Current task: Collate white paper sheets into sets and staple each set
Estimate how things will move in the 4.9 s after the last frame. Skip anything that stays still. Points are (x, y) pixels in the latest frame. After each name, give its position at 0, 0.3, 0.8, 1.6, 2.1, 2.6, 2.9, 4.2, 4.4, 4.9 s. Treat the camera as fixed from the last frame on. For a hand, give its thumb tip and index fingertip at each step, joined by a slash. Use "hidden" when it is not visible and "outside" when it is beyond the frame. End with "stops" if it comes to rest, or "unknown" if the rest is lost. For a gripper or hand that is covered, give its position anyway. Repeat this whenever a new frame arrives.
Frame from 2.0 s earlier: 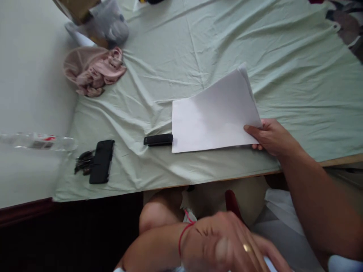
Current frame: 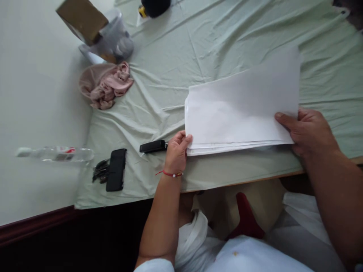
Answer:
stack of white paper sheets: (244, 110) (248, 107) (251, 105) (255, 100) (242, 121) (241, 125) (249, 119) (247, 123) (244, 125) (243, 125)
left hand: (195, 133)/(191, 136) (195, 129)/(191, 137) (195, 127)/(195, 135) (192, 126)/(191, 138) (197, 127)/(193, 129) (193, 123)/(191, 129) stops
right hand: (272, 117)/(272, 112) (278, 113)/(278, 111) (278, 113)/(278, 111) (280, 111)/(282, 109) (272, 117)/(270, 117) (280, 112)/(275, 118) (291, 109)/(288, 124) (283, 116)/(280, 112) (280, 118)/(280, 111) (277, 121)/(277, 113)

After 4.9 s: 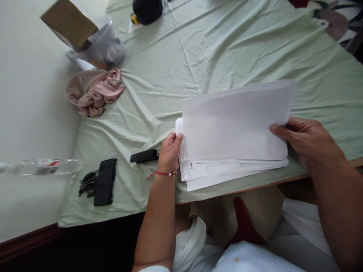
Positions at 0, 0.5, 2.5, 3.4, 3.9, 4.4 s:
stack of white paper sheets: (235, 132) (229, 140) (221, 128) (221, 119) (219, 123) (223, 127)
left hand: (187, 133)/(183, 135) (188, 135)/(183, 135) (168, 137)/(170, 136) (172, 145)/(164, 133) (181, 149)/(173, 148) unknown
right hand: (268, 128)/(268, 120) (270, 126)/(271, 123) (260, 126)/(270, 128) (254, 133)/(258, 122) (245, 139)/(248, 124) (243, 140)/(245, 128)

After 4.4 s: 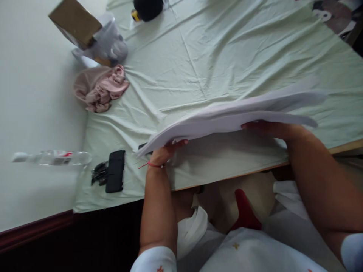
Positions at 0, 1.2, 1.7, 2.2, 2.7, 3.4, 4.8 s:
stack of white paper sheets: (224, 117) (222, 117) (219, 107) (221, 106) (223, 121) (216, 113) (224, 104)
right hand: (242, 127)/(244, 117) (247, 124)/(252, 116) (244, 118)/(247, 120) (249, 119)/(251, 110) (247, 126)/(249, 118) (246, 115)/(249, 118) (251, 113)/(251, 111)

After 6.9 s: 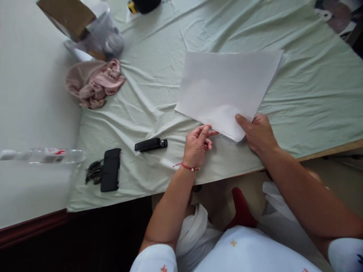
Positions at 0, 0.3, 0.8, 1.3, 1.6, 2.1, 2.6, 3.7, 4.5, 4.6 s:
stack of white paper sheets: (225, 91) (220, 98) (216, 104) (216, 104) (215, 104) (217, 104) (220, 103) (215, 102) (226, 101) (222, 103)
left hand: (209, 122)/(209, 127) (219, 127)/(213, 134) (216, 130)/(213, 132) (217, 130)/(214, 130) (218, 129)/(213, 131) (215, 130)/(214, 131) (215, 129)/(216, 130) (217, 120)/(209, 129) (182, 112)/(184, 124) (178, 115)/(176, 126)
right hand: (233, 115)/(233, 113) (229, 117)/(227, 118) (236, 117)/(238, 126) (238, 123)/(240, 132) (234, 126)/(240, 134) (234, 128)/(240, 137) (233, 132)/(240, 140) (232, 129)/(241, 140) (247, 119)/(247, 111) (246, 121)/(247, 113)

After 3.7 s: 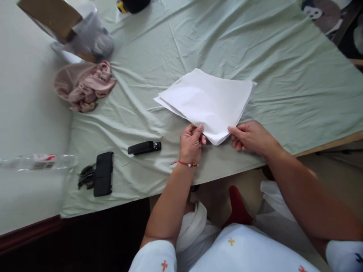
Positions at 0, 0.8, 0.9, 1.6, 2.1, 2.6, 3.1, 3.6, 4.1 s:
stack of white paper sheets: (205, 104) (215, 102) (211, 104) (207, 102) (206, 102) (205, 95) (213, 102) (220, 94) (218, 106)
left hand: (207, 122)/(200, 130) (172, 114)/(175, 126) (168, 117)/(167, 129) (163, 123)/(159, 136) (152, 121)/(155, 128) (144, 118)/(153, 131) (144, 116)/(156, 128) (163, 140)/(160, 129) (165, 134)/(165, 129)
right hand: (223, 130)/(232, 141) (237, 120)/(237, 111) (236, 122)/(236, 113) (233, 124)/(234, 114) (233, 126)/(236, 115) (238, 127)/(242, 117) (245, 128)/(247, 118) (257, 111)/(256, 101) (255, 114)/(253, 105)

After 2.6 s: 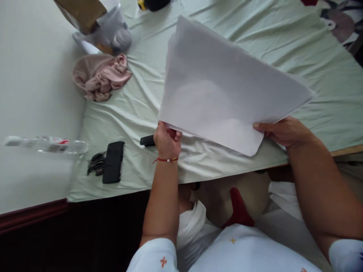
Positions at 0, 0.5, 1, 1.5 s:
stack of white paper sheets: (224, 92) (231, 100) (240, 92) (237, 103)
left hand: (162, 110)/(169, 123) (162, 108)/(172, 120) (180, 132)/(178, 121) (185, 126)/(183, 122)
right hand: (252, 126)/(256, 117) (259, 128)/(261, 118) (273, 112)/(273, 102) (270, 115)/(269, 107)

